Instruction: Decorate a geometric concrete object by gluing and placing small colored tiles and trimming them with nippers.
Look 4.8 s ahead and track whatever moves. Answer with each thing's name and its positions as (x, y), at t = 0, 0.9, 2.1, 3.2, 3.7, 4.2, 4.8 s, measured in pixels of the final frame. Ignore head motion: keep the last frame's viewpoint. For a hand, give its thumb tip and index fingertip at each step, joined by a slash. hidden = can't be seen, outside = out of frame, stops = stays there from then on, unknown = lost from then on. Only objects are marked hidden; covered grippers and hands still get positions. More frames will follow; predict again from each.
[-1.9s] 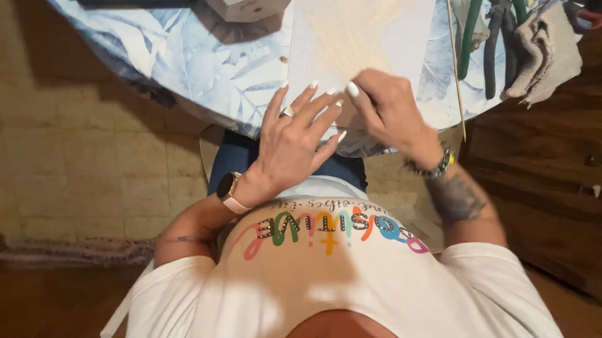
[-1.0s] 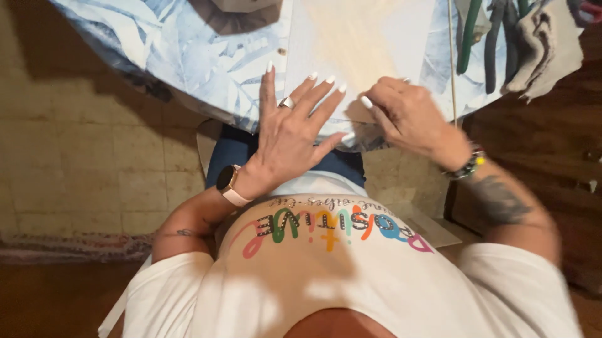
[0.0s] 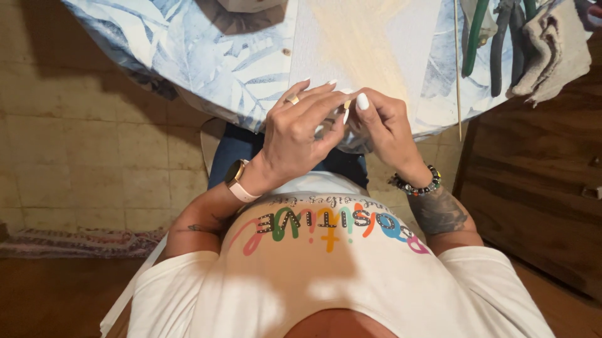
left hand: (345, 116)/(349, 99) (337, 135)/(333, 106) (338, 144)/(333, 103) (347, 125)/(357, 95) (343, 121)/(351, 101) (338, 112)/(348, 95) (338, 101)/(347, 80)
right hand: (356, 99)/(344, 117) (347, 61)/(355, 67) unknown

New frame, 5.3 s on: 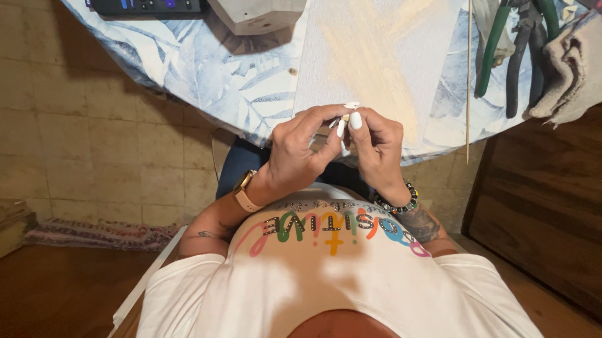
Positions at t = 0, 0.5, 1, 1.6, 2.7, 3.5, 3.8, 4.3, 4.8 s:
left hand: (339, 125)/(346, 109) (341, 127)/(345, 108) (341, 128)/(344, 110) (338, 127)/(344, 113) (341, 131)/(345, 116) (328, 138)/(327, 124) (332, 158)/(332, 123) (332, 163)/(332, 121) (333, 166)/(335, 121)
right hand: (354, 115)/(341, 135) (356, 114)/(340, 133) (357, 116)/(340, 129) (358, 119)/(342, 139) (351, 121)/(341, 137) (347, 114)/(343, 124) (329, 66)/(345, 75) (361, 106)/(363, 111) unknown

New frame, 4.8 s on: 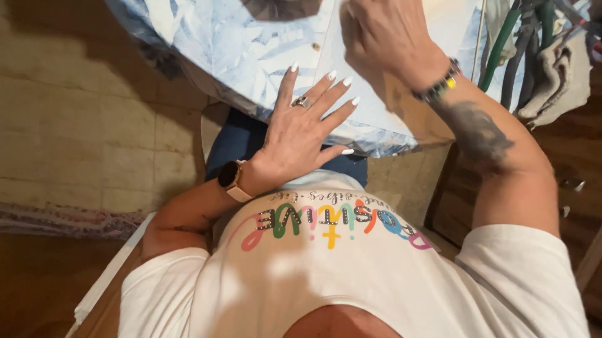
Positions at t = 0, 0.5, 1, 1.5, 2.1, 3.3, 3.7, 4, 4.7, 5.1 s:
small yellow mosaic tile: hidden hidden (378, 56) (380, 54) (368, 54) outside outside outside outside outside
left hand: (349, 149)/(355, 103) (369, 115)/(381, 81) (370, 65)/(389, 39) (373, 57)/(388, 34) (362, 57)/(376, 38) (308, 5)/outside (280, 35)/(292, 19) (279, 37)/(288, 16) (279, 36)/(288, 12) (278, 36)/(289, 12)

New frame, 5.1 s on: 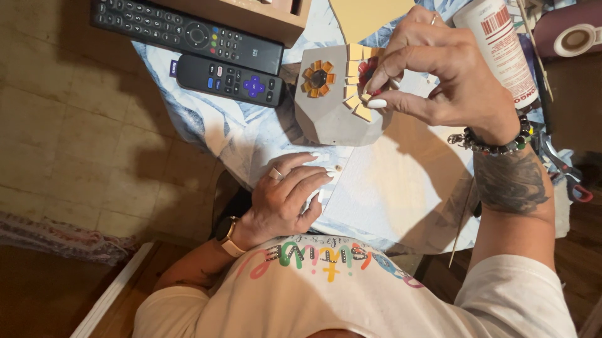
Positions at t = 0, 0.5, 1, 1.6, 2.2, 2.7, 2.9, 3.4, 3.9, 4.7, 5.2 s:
right hand: (371, 101)/(371, 89) (369, 101)/(370, 89) (431, 53)/(414, 59) (408, 95)/(406, 86) (399, 100)/(393, 92) (387, 95)/(386, 92) (384, 95)/(385, 94) (381, 95)/(386, 94) (394, 91)/(380, 90) (389, 92)/(377, 90) (427, 77)/(419, 70)

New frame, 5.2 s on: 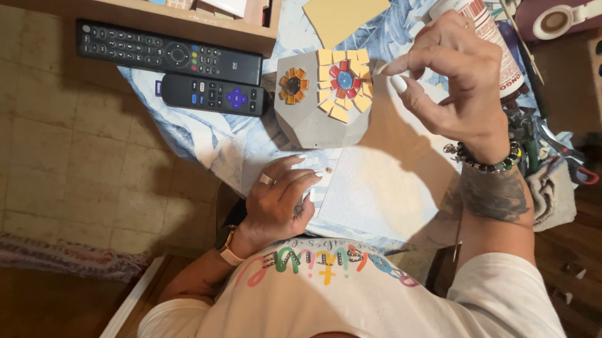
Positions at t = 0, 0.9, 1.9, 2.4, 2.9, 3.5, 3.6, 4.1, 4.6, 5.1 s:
small yellow mosaic tile: (347, 104) (347, 104) (347, 104) (347, 104) (347, 104) (365, 119) (363, 119) (369, 145) (369, 145) (373, 150)
left hand: (306, 191)/(316, 176) (306, 191)/(317, 177) (306, 191)/(317, 177) (306, 191)/(317, 177) (306, 192)/(317, 177) (308, 192)/(316, 178) (306, 192)/(316, 178) (308, 192)/(318, 178) (317, 194)/(324, 183) (328, 214)/(337, 203)
right hand: (393, 76)/(386, 70) (374, 95)/(377, 94) (374, 98)/(371, 90) (387, 58)/(384, 50) (356, 71)/(366, 56) (365, 117)/(375, 109) (361, 121)/(372, 110) (414, 111)/(416, 106) (386, 155)/(387, 143) (385, 155)/(383, 150)

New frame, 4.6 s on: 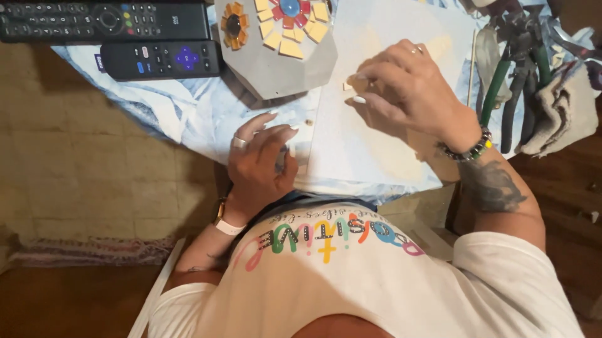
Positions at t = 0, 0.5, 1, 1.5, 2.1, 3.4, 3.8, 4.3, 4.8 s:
small yellow mosaic tile: (347, 86) (348, 89) (354, 126) (351, 127) (346, 137) (308, 39) (313, 38) stops
left hand: (287, 147)/(294, 134) (298, 166)/(307, 153) (346, 145)/(349, 119) (346, 137)/(350, 124) (341, 147)/(341, 132) (296, 137)/(300, 128) (296, 139)/(300, 130) (294, 137)/(298, 128) (304, 143)/(304, 127)
right hand: (363, 92)/(361, 78) (360, 92)/(357, 86) (361, 123)/(344, 123) (361, 125)/(349, 128) (359, 138)/(355, 138) (319, 54)/(310, 36) (323, 49)/(327, 22) (343, 17)/(338, 2) outside

